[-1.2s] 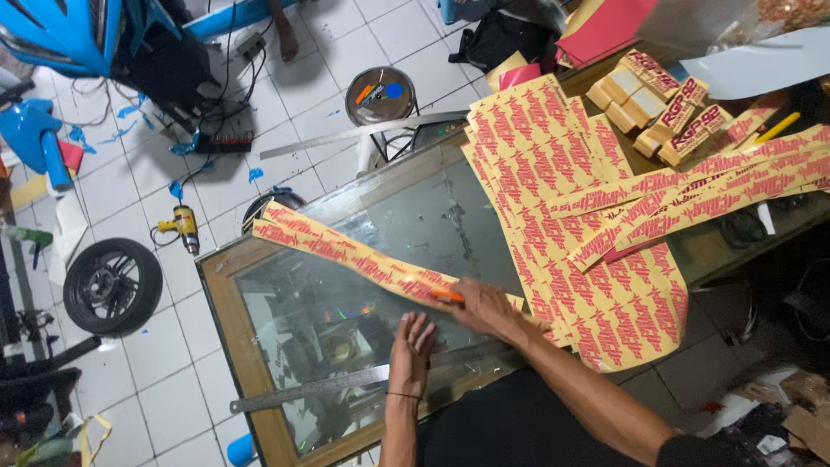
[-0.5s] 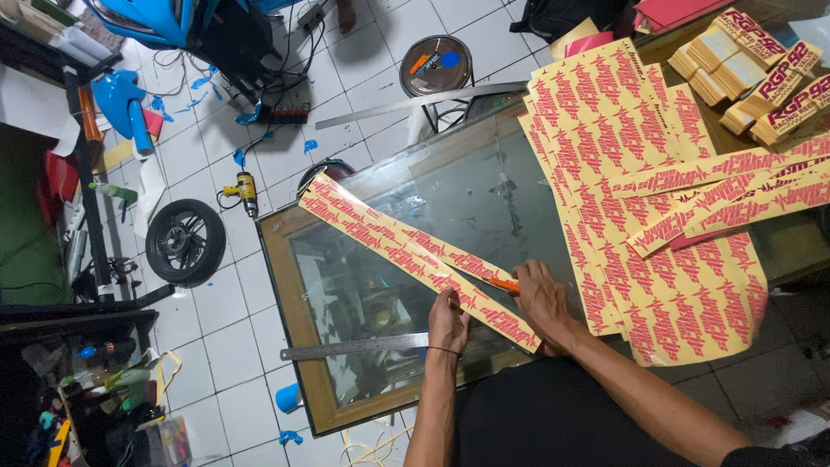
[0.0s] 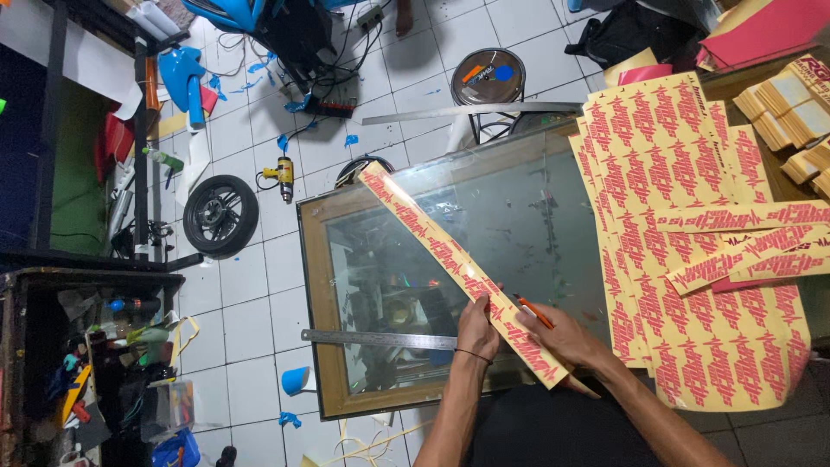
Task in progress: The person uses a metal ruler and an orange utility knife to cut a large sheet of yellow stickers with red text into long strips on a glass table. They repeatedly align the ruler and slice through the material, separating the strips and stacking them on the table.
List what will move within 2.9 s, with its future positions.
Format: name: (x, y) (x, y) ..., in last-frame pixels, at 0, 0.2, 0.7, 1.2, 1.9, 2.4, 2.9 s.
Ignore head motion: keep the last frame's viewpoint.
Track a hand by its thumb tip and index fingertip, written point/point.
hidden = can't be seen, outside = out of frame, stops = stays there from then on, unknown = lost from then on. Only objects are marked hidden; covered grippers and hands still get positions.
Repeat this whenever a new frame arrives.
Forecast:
orange utility knife: (536, 313) (538, 324) (697, 269) outside outside (807, 341) outside
long yellow sticker strips with red text: (460, 272) (465, 269) (631, 235) outside outside stops
left hand: (486, 296)/(489, 289) (481, 287)/(484, 281) (615, 312)/(626, 300) (698, 342)/(676, 346) (566, 288)/(566, 283) (504, 288)/(506, 285) (642, 327)/(636, 339)
right hand: (515, 325)/(511, 315) (522, 341)/(520, 336) (643, 274)/(634, 274) outside outside (751, 339)/(810, 335) (801, 336)/(803, 346)

